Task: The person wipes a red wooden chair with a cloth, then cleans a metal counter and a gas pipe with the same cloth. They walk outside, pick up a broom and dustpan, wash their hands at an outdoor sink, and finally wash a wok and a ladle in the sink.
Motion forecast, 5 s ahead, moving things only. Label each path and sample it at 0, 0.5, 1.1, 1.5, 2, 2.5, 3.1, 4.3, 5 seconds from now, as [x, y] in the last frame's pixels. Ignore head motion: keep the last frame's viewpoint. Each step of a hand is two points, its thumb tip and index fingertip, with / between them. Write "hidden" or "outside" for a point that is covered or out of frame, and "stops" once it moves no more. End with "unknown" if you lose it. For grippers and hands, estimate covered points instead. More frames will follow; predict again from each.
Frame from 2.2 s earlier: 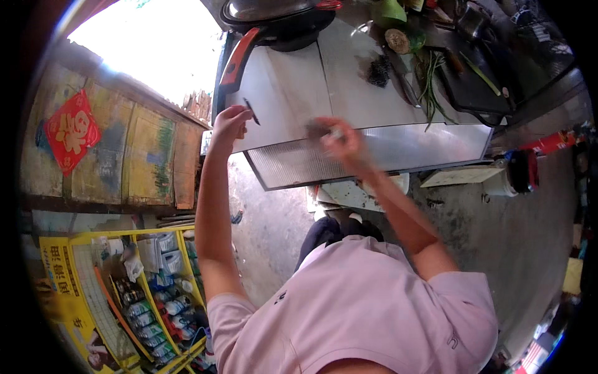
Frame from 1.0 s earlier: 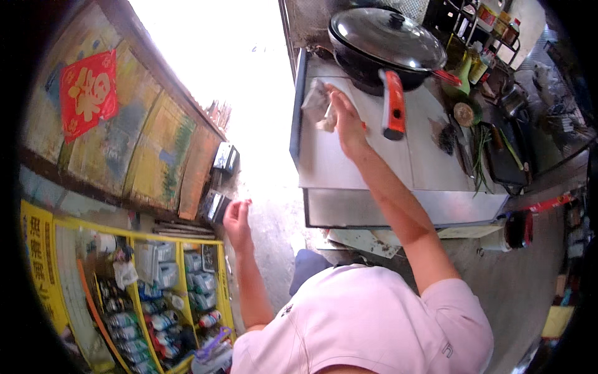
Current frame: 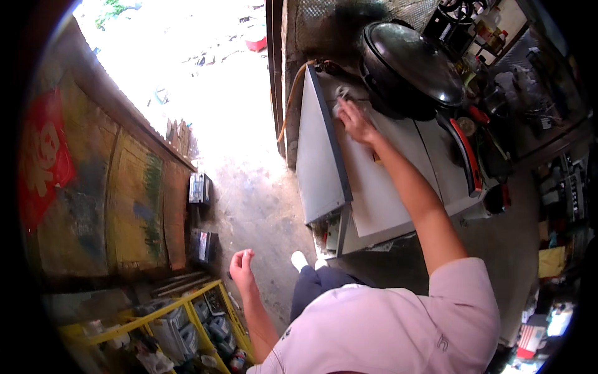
crumpled white cloth: [341, 99] [339, 95] [343, 73] [339, 74] [357, 71] hidden hidden hidden hidden
brown rubber gas hose: [289, 101] [289, 101] [289, 101] [312, 89] [307, 95] [307, 101] stops
left hand: [247, 253]/[249, 252] [240, 229]/[242, 229] [249, 130]/[249, 124] [302, 94]/[308, 82] [294, 84]/[299, 77] [251, 94]/[256, 89] [251, 76]/[255, 76] [243, 81]/[247, 80] [239, 78]/[243, 79]
right hand: [339, 111]/[340, 102] [341, 111]/[339, 103] [348, 76]/[345, 65] [348, 80]/[342, 74] [362, 75]/[361, 67] [411, 61]/[417, 63] [359, 83]/[362, 84] [382, 93]/[385, 94] [365, 86]/[367, 89]

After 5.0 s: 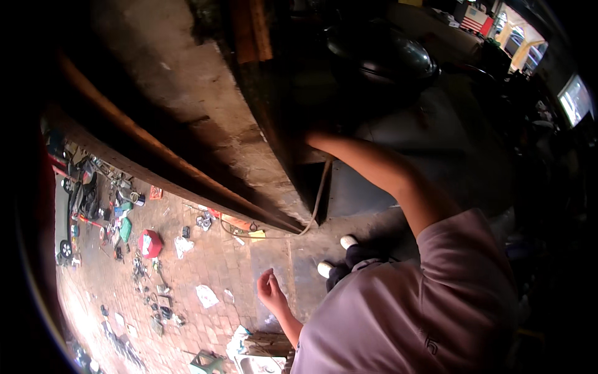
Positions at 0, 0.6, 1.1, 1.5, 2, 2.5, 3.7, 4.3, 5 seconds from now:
crumpled white cloth: hidden hidden hidden [308, 136] [306, 124] [305, 114] [341, 130] [312, 164] [306, 189]
brown rubber gas hose: [320, 194] [319, 193] [325, 186] [327, 182] [334, 179] [328, 182] [308, 208] [308, 208] [307, 217]
left hand: [271, 275]/[270, 271] [316, 224]/[317, 215] [337, 187]/[324, 179] [350, 195]/[325, 186] [358, 191]/[331, 183] [346, 192]/[320, 184] [314, 255]/[312, 248] [302, 256]/[300, 249] [299, 253]/[298, 246]
right hand: [304, 124]/[303, 123] [314, 115]/[312, 116] [314, 142]/[315, 140] [305, 135]/[300, 130] [297, 136]/[294, 136] [305, 115]/[302, 106] [346, 126]/[346, 121] [315, 155]/[317, 149] [313, 185]/[315, 184]

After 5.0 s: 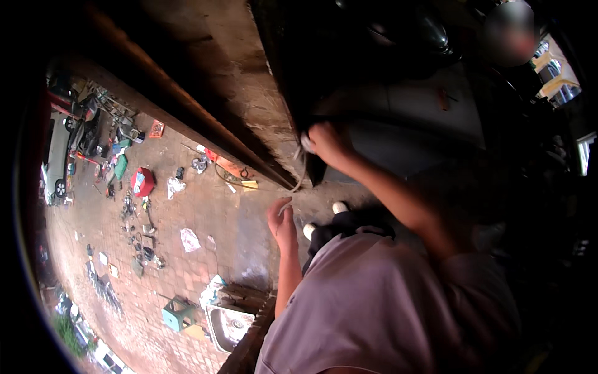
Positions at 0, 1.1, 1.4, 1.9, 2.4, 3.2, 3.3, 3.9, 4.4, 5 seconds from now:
crumpled white cloth: [306, 143] [319, 137] [303, 121] [304, 121] [304, 136] [305, 146] [313, 142] [317, 173] [311, 198] [292, 214]
brown rubber gas hose: [302, 168] [296, 184] [301, 186] [313, 191] [301, 196] [297, 183] [293, 185] [301, 200] [320, 190] [305, 203]
left hand: [287, 209]/[287, 201] [263, 247]/[263, 240] [275, 258]/[274, 252] [283, 260]/[284, 255] [249, 255]/[251, 250] [243, 268]/[245, 263] [249, 267]/[251, 263] [268, 293]/[270, 288] [306, 300]/[306, 297] [296, 301]/[298, 298]
right hand: [315, 140]/[318, 139] [324, 131]/[330, 131] [302, 126]/[310, 121] [303, 123]/[308, 121] [310, 129]/[311, 126] [309, 146]/[316, 138] [319, 135]/[319, 131] [316, 173]/[318, 170] [310, 197]/[313, 196] [290, 212]/[291, 214]

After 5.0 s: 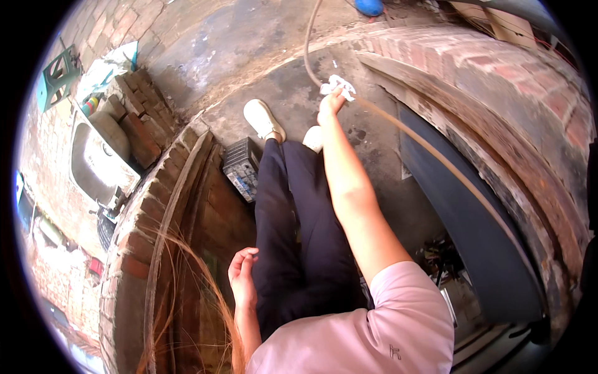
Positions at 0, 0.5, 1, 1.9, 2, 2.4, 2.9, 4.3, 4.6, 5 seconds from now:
crumpled white cloth: [338, 88] [338, 95] [339, 115] [397, 112] [396, 115] [386, 128] [377, 98] [308, 54] [292, 12] [306, 65]
brown rubber gas hose: [374, 109] [378, 117] [374, 72] [428, 135] [427, 135] [421, 144] [410, 121] [347, 107] [336, 83] [343, 102]
left hand: [249, 254]/[255, 251] [263, 244]/[273, 241] [311, 183]/[319, 178] [424, 122]/[430, 121] [421, 125]/[427, 123] [411, 131]/[415, 130] [336, 122]/[355, 121] [383, 140]/[392, 144] [383, 145]/[391, 149] [333, 87]/[336, 89]
right hand: [341, 84]/[335, 84] [337, 98]/[329, 96] [343, 127]/[337, 135] [409, 114]/[410, 108] [403, 117]/[408, 114] [382, 126]/[397, 122] [370, 97]/[376, 106] [303, 47]/[304, 57] [283, 7]/[284, 16] [300, 59]/[305, 64]

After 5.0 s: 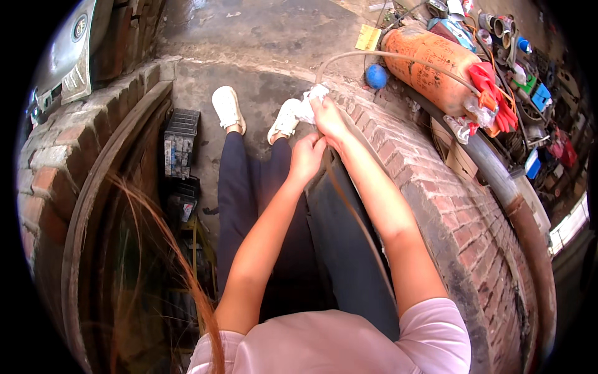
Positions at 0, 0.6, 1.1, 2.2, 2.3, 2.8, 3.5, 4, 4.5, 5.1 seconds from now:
crumpled white cloth: [312, 102] [391, 68] [377, 103] [459, 89] [448, 85] [341, 208] [392, 202] [481, 124] hidden hidden
brown rubber gas hose: [328, 159] [364, 158] [369, 131] [392, 137] [381, 130] [388, 162] [406, 277] [406, 277] hidden hidden
left hand: [325, 139]/[323, 140] [334, 221]/[330, 218] [364, 141]/[361, 135] [356, 164]/[354, 157] [351, 162]/[347, 147] [301, 193]/[297, 177] [188, 213]/[189, 197] [92, 102]/[106, 85] [101, 76]/[109, 82] unknown
right hand: [314, 96]/[310, 99] [394, 61]/[381, 64] [387, 94]/[374, 94] [463, 85]/[454, 81] [457, 84]/[445, 79] [341, 208]/[344, 207] [395, 221]/[387, 208] [494, 142]/[501, 131] unknown

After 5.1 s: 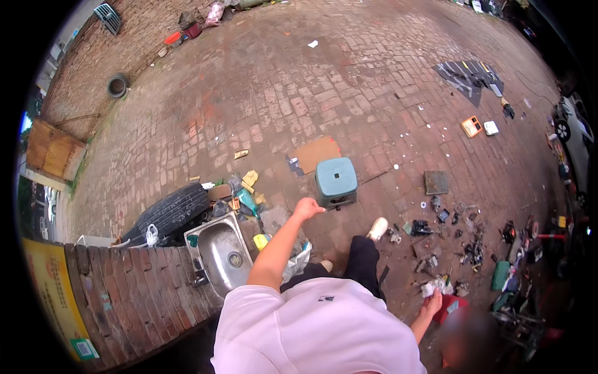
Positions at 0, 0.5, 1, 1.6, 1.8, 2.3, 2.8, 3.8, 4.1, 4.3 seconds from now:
crumpled white cloth: [435, 287] [453, 146] [408, 57] [331, 11] outside outside outside outside outside outside
left hand: [320, 211]/[313, 212] [324, 230]/[325, 235] [324, 114]/[324, 117] [287, 88]/[288, 93] [300, 88]/[301, 87] [226, 36]/[227, 38] [229, 44]/[230, 44] [188, 13]/[187, 15] [192, 9]/[189, 13] [191, 9]/[187, 13]
right hand: [437, 286]/[435, 287] [456, 145]/[457, 147] [414, 56]/[415, 56] [334, 10]/[335, 10] outside outside outside outside outside outside

